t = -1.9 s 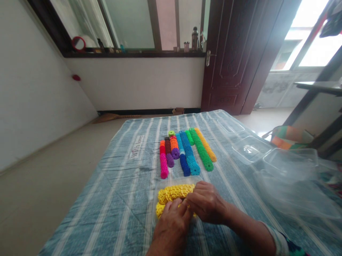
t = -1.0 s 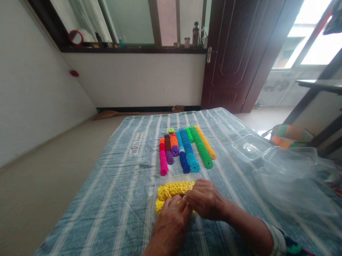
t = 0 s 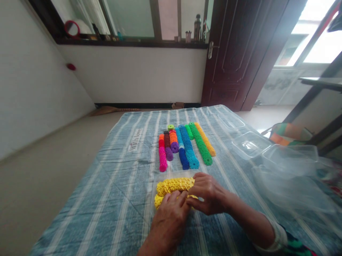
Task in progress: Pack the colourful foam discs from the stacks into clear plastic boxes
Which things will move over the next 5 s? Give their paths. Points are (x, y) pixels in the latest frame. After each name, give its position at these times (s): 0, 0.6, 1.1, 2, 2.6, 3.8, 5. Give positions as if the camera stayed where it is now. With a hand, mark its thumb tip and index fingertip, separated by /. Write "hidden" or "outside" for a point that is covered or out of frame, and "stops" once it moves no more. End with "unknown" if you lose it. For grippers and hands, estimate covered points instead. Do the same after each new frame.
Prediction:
right hand: (188, 200)/(193, 202) (182, 207)/(189, 207) (181, 212)/(189, 207) (181, 212)/(189, 208) (180, 212)/(190, 208) (182, 218)/(190, 209) (197, 172)/(195, 169)

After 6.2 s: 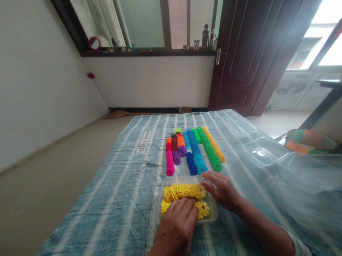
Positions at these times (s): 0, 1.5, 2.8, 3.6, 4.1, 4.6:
left hand: (191, 219)/(199, 209) (192, 220)/(200, 210) (191, 219)/(201, 209) (192, 219)/(201, 211) (190, 219)/(200, 209) (174, 191)/(177, 179)
right hand: (204, 184)/(201, 179) (204, 183)/(200, 179) (203, 183)/(200, 179) (203, 183)/(200, 179) (202, 182)/(199, 178) (208, 175)/(205, 176)

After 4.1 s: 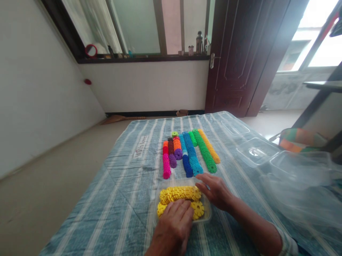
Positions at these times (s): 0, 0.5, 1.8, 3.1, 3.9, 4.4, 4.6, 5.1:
left hand: (186, 220)/(195, 210) (169, 194)/(173, 182) (166, 173)/(168, 175) (167, 174)/(168, 177) (168, 176)/(170, 179) stops
right hand: (198, 184)/(195, 180) (203, 177)/(200, 178) (201, 179)/(200, 185) (201, 180)/(200, 185) (202, 181)/(201, 186) (202, 182)/(200, 186) (201, 182)/(200, 185) (198, 199)/(201, 210)

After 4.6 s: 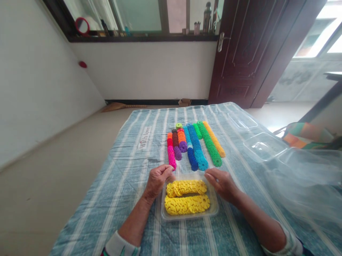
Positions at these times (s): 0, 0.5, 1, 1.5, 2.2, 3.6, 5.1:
left hand: (173, 168)/(174, 172) (174, 168)/(175, 171) (174, 168)/(175, 170) (174, 168)/(175, 170) (174, 169)/(174, 170) (172, 169)/(174, 170) (208, 229)/(213, 192)
right hand: (207, 175)/(204, 177) (205, 192)/(207, 202) (203, 191)/(198, 194) (202, 189)/(196, 188) (208, 190)/(198, 189) (201, 185)/(194, 187) (198, 186)/(193, 186)

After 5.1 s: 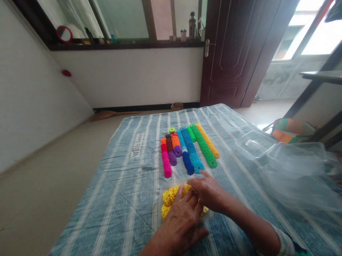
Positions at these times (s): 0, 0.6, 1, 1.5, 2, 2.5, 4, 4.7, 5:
left hand: (209, 236)/(211, 196) (208, 232)/(209, 205) (208, 232)/(214, 200) (205, 229)/(214, 200) (203, 225)/(211, 198) (203, 226)/(203, 212) stops
right hand: (196, 191)/(191, 191) (204, 197)/(195, 196) (205, 211)/(187, 188) (202, 209)/(188, 188) (197, 208)/(185, 192) (202, 194)/(193, 197) (207, 183)/(201, 185) stops

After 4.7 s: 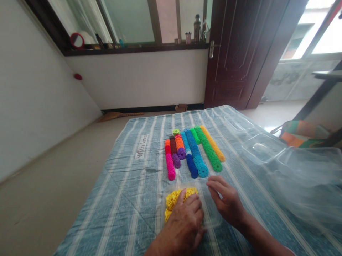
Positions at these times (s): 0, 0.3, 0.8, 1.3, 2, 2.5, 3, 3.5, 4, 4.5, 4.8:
right hand: (212, 187)/(205, 188) (212, 187)/(205, 188) (212, 187)/(205, 188) (211, 187)/(205, 189) (220, 178)/(219, 166) (216, 181)/(215, 168) (215, 183)/(212, 169) (215, 183)/(211, 171) (215, 184)/(210, 171) (215, 184)/(208, 173) (214, 184)/(208, 175)

